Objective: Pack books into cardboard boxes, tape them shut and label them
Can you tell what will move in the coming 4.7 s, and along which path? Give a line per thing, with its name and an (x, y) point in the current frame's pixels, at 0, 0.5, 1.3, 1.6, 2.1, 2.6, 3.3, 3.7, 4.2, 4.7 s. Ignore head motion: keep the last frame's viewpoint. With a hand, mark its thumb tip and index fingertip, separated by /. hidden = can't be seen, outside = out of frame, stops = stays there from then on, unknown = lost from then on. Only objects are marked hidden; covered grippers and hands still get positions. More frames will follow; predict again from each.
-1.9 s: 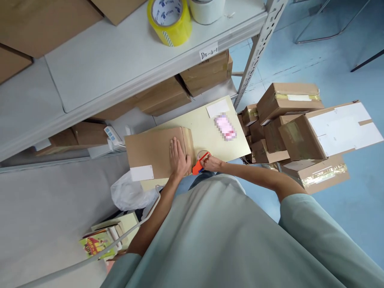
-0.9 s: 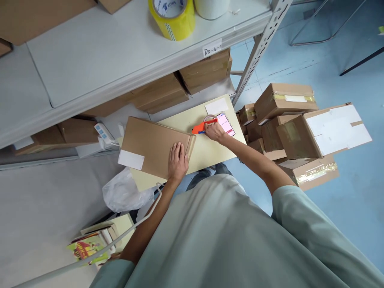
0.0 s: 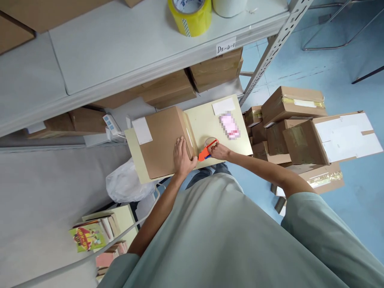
brown cardboard box: (165, 142) (166, 142) (162, 147) (160, 149) (158, 156) (158, 156) (165, 143) (165, 144) (170, 144) (175, 149)
orange and blue tape dispenser: (208, 150) (215, 145) (214, 147) (212, 133) (123, 44) (126, 40) stops
left hand: (193, 157)/(184, 137) (194, 160)/(187, 141) (194, 160)/(188, 141) (192, 154)/(187, 139) (108, 100)/(117, 95) (149, 132)/(155, 129) (186, 148)/(187, 137) (186, 148)/(187, 137) (195, 146)/(190, 133) (197, 145)/(192, 133)
right hand: (211, 152)/(209, 149) (219, 148)/(218, 143) (211, 153)/(212, 152) (208, 139)/(217, 134) (129, 69)/(132, 53) (150, 73)/(143, 49) (201, 168)/(199, 165) (201, 165)/(197, 156) (205, 161)/(202, 152) (211, 148)/(209, 144)

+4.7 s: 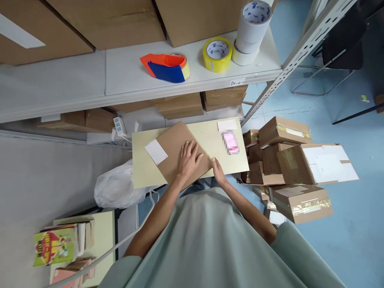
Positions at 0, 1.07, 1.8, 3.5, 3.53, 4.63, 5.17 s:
brown cardboard box: (179, 155) (188, 157) (181, 151) stops
white shipping label: (227, 125) (227, 125) (227, 125) (225, 123) (225, 124) (230, 120) (242, 120)
left hand: (201, 154)/(198, 143) (193, 152)/(188, 141) (186, 140)/(182, 131) (220, 130)/(218, 127) (220, 130)/(218, 127) unknown
right hand: (213, 158)/(211, 156) (207, 139)/(212, 134) (200, 131)/(205, 129) (234, 120)/(232, 123) (234, 121)/(233, 123) (233, 120)/(231, 123) (251, 121)/(246, 125)

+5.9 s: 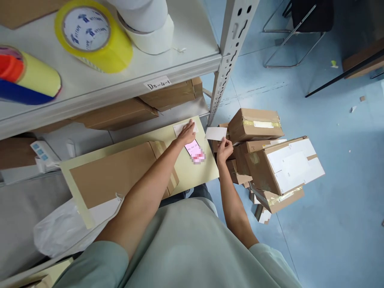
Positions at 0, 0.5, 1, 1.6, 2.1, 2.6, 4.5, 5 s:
white shipping label: (216, 134) (187, 163) (117, 218) outside outside outside outside (22, 278)
left hand: (195, 134)/(195, 122) (169, 178)/(175, 176) (97, 260)/(113, 246) outside outside outside outside outside/(16, 253)
right hand: (225, 137)/(222, 141) (207, 166)/(207, 171) (143, 216)/(163, 212) (27, 273)/(76, 257) outside outside outside (19, 287)/(43, 276)

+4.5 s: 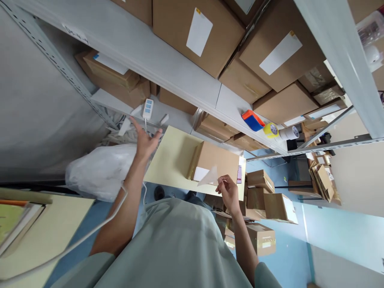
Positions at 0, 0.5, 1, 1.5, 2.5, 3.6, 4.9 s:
white shipping label: (209, 178) (223, 172) (233, 171) (232, 169) (226, 171) (219, 165) (219, 165)
left hand: (169, 131)/(135, 118) (224, 168)/(216, 161) (233, 173)/(224, 171) (228, 167)/(220, 168) (222, 169)/(215, 171) (212, 162)/(209, 164) (212, 162)/(210, 164)
right hand: (219, 178)/(218, 183) (229, 175)/(227, 178) (228, 177)/(224, 179) (242, 176)/(238, 178) (235, 174)/(232, 178) (228, 168)/(226, 170) unknown

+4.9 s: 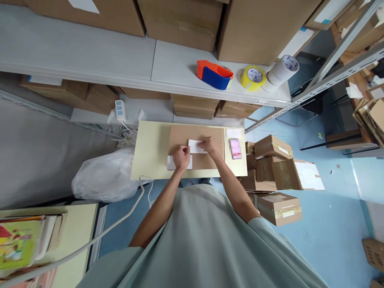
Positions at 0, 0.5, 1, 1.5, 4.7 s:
brown cardboard box: (196, 147) (196, 147) (196, 147) (196, 147) (241, 218)
white shipping label: (199, 146) (198, 147) (197, 148) (194, 148) (246, 203)
left hand: (188, 146)/(188, 149) (188, 147)/(188, 149) (188, 148)/(188, 149) (188, 150)/(186, 151) (253, 221)/(247, 216)

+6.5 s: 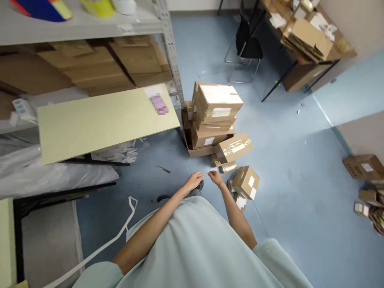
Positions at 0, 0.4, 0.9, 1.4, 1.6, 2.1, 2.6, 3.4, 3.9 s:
left hand: (206, 177)/(205, 173) (148, 176)/(151, 172) (15, 249)/(18, 239) outside outside outside outside outside outside

